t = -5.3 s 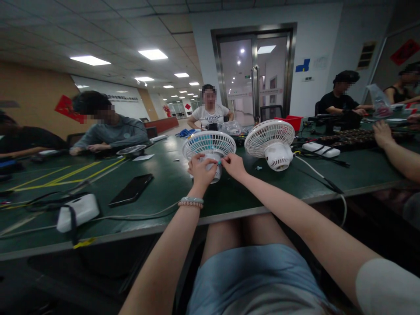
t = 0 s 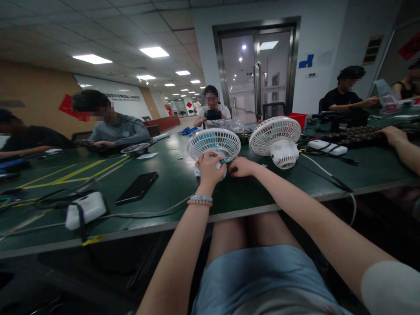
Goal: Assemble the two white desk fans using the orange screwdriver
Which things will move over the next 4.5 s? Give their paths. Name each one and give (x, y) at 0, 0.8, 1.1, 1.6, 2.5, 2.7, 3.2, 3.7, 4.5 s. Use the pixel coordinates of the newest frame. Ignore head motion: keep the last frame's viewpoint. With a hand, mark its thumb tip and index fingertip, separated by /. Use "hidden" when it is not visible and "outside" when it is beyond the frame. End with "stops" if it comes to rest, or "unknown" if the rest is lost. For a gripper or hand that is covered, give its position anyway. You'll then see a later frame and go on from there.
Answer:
right hand: (233, 176)/(229, 174) (234, 177)/(230, 177) (235, 175)/(232, 177) (232, 162)/(230, 163) (228, 161)/(227, 161) (228, 161)/(226, 161) (228, 161)/(225, 160) (234, 160)/(225, 155) (242, 168)/(244, 169)

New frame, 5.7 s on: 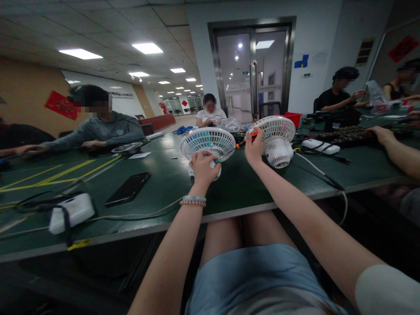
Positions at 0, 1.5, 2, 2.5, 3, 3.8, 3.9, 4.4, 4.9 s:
right hand: (249, 132)/(253, 128) (248, 132)/(248, 130) (251, 135)/(248, 129) (253, 134)/(247, 134) (250, 128)/(244, 131) (255, 132)/(251, 141) stops

